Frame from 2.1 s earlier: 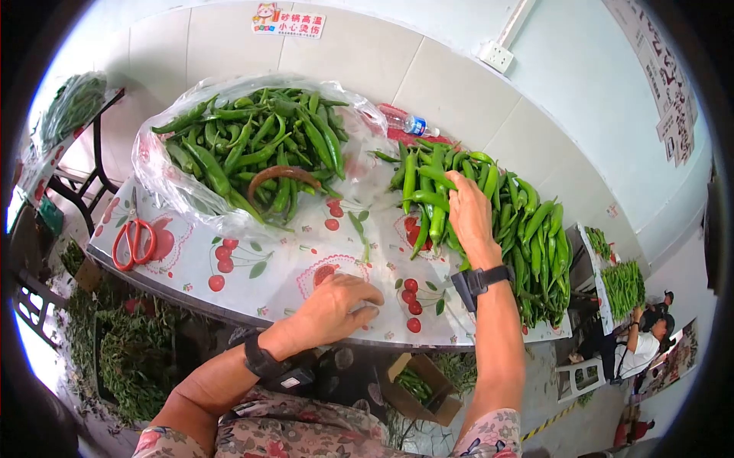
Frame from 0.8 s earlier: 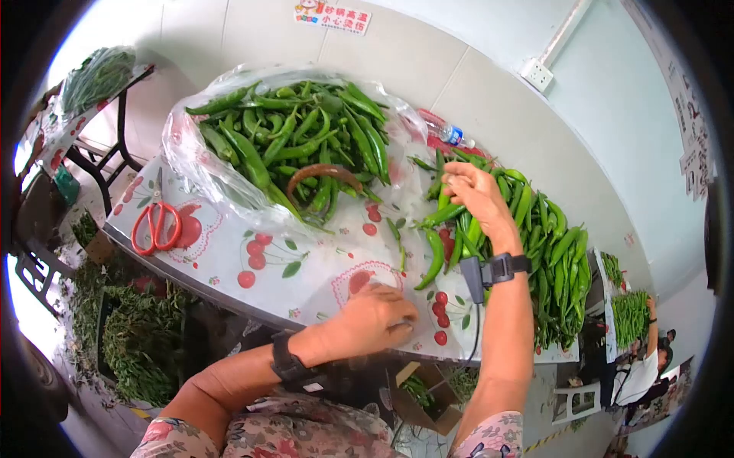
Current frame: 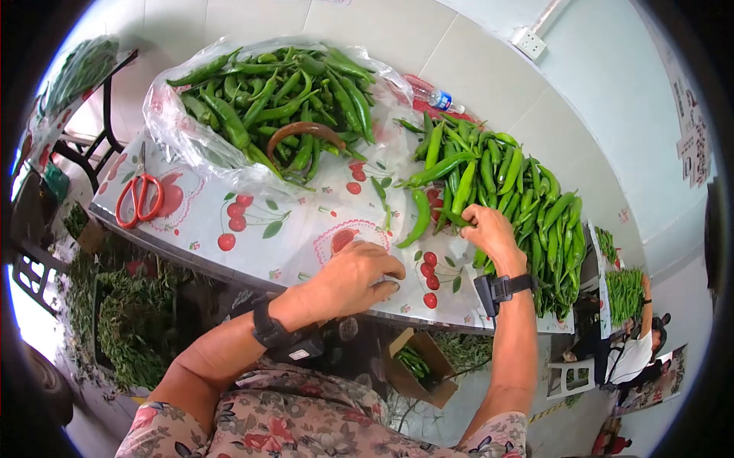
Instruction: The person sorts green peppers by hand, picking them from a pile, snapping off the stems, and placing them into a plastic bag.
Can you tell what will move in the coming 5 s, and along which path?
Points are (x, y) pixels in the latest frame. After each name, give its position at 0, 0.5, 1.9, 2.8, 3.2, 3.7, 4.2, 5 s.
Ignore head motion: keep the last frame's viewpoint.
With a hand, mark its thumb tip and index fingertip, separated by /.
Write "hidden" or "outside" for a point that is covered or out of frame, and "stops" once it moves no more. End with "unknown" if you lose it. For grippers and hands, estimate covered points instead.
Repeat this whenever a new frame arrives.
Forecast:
curved green pepper: (422, 216) (422, 215) (340, 230) (346, 235) (309, 169) (243, 87) (225, 91) hidden
slender green pepper: (458, 220) hidden (345, 214) (358, 233) (322, 158) hidden hidden hidden
left hand: (390, 287)/(396, 274) (390, 282)/(400, 266) (351, 217)/(358, 212) (359, 226)/(366, 225) (326, 176)/(339, 164) (227, 98)/(229, 78) (174, 81)/(173, 82) (278, 91)/(292, 72)
right hand: (467, 231)/(468, 216) (424, 218)/(428, 198) (391, 204)/(397, 200) (392, 274)/(393, 261) (400, 282)/(403, 279) (403, 287)/(404, 282) stops

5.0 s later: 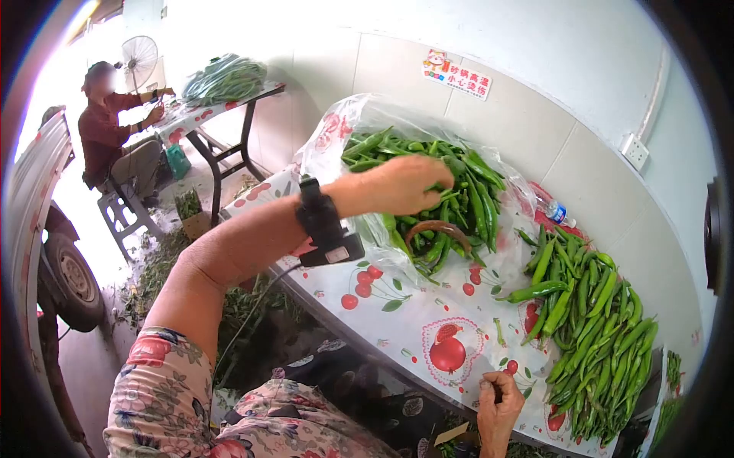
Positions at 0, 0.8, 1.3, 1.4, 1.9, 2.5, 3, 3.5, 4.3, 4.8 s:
curved reddish-brown pepper: (437, 226) (437, 226) (437, 226) (437, 226) (437, 226) (437, 226) (437, 226) (448, 228) (388, 145) (385, 166)
left hand: (430, 191)/(443, 175) (394, 156)/(396, 138) (364, 178)/(372, 166) (353, 168)/(357, 159) (328, 157)/(328, 115) (324, 163)/(323, 162) (393, 245)/(393, 233) (426, 233)/(444, 210) (359, 146)/(358, 142) (423, 274)/(435, 260)

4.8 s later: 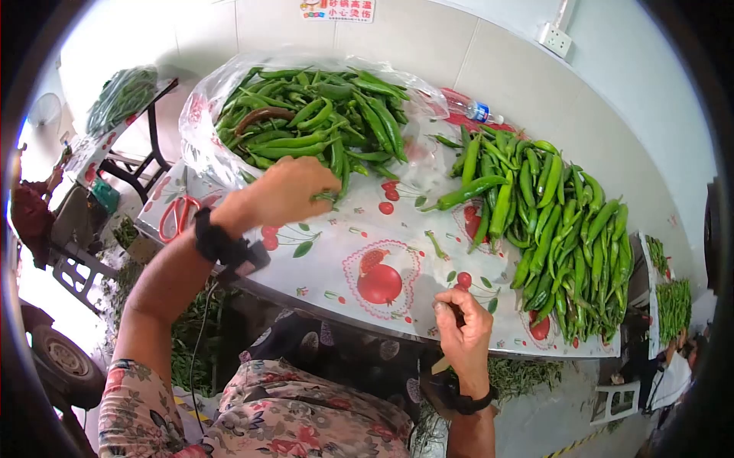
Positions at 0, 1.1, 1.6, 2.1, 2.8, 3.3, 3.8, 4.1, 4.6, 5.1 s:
large thick green pepper: (470, 191) (454, 196) (506, 171) (494, 194) (508, 227) (291, 112) (246, 123) stops
light green pepper: (500, 210) (500, 210) (500, 210) (506, 200) (515, 186) (409, 130) (295, 93) stops
thin curved green pepper: (483, 223) (483, 223) (483, 223) (483, 223) (483, 223) (483, 223) (483, 223) (478, 225) (508, 229) (479, 198)
left hand: (322, 206)/(332, 188) (404, 302)/(419, 283) stops
right hand: (439, 308)/(441, 300) (466, 201)/(456, 178) (500, 180)/(519, 171) (497, 220)/(507, 192) (517, 199)/(513, 191) (357, 96)/(368, 90) (479, 203)/(486, 205) (475, 236)/(488, 228) (500, 199)/(507, 190) (486, 220)/(496, 216)

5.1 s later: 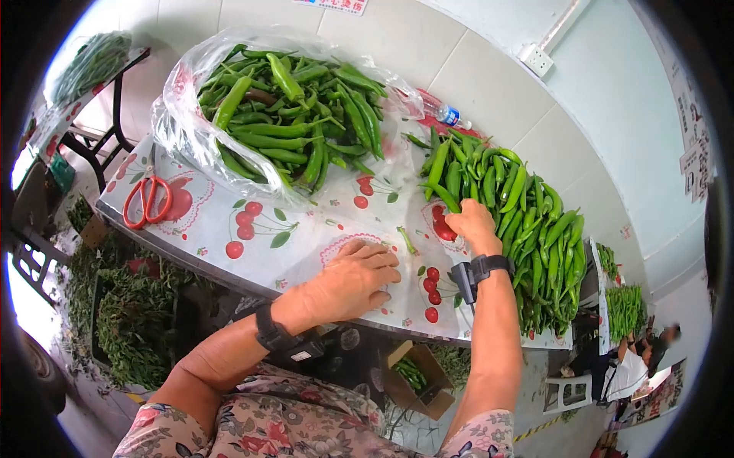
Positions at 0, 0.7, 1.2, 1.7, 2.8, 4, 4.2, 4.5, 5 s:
thin curved green pepper: (446, 198) (456, 251) (345, 231) (332, 232) (338, 233) (237, 83) (252, 74) (247, 51) hidden
broad dark green pepper: (453, 182) (414, 211) (382, 215) (363, 197) (358, 210) hidden hidden hidden hidden
straight bright green pepper: (437, 167) (437, 167) (437, 167) (437, 167) (372, 215) (261, 66) (273, 63) stops
left hand: (382, 298)/(395, 279) (385, 278)/(391, 235) (373, 240)/(369, 204) (346, 221)/(355, 206) (358, 230)/(358, 206) (253, 62)/(253, 50) (268, 50)/(262, 46) (266, 53)/(257, 43) (239, 60)/(223, 34)
right hand: (453, 219)/(462, 216) (424, 270)/(420, 255) (359, 279)/(365, 264) (433, 206)/(434, 186) (360, 281)/(367, 270) (393, 292)/(394, 282) stops

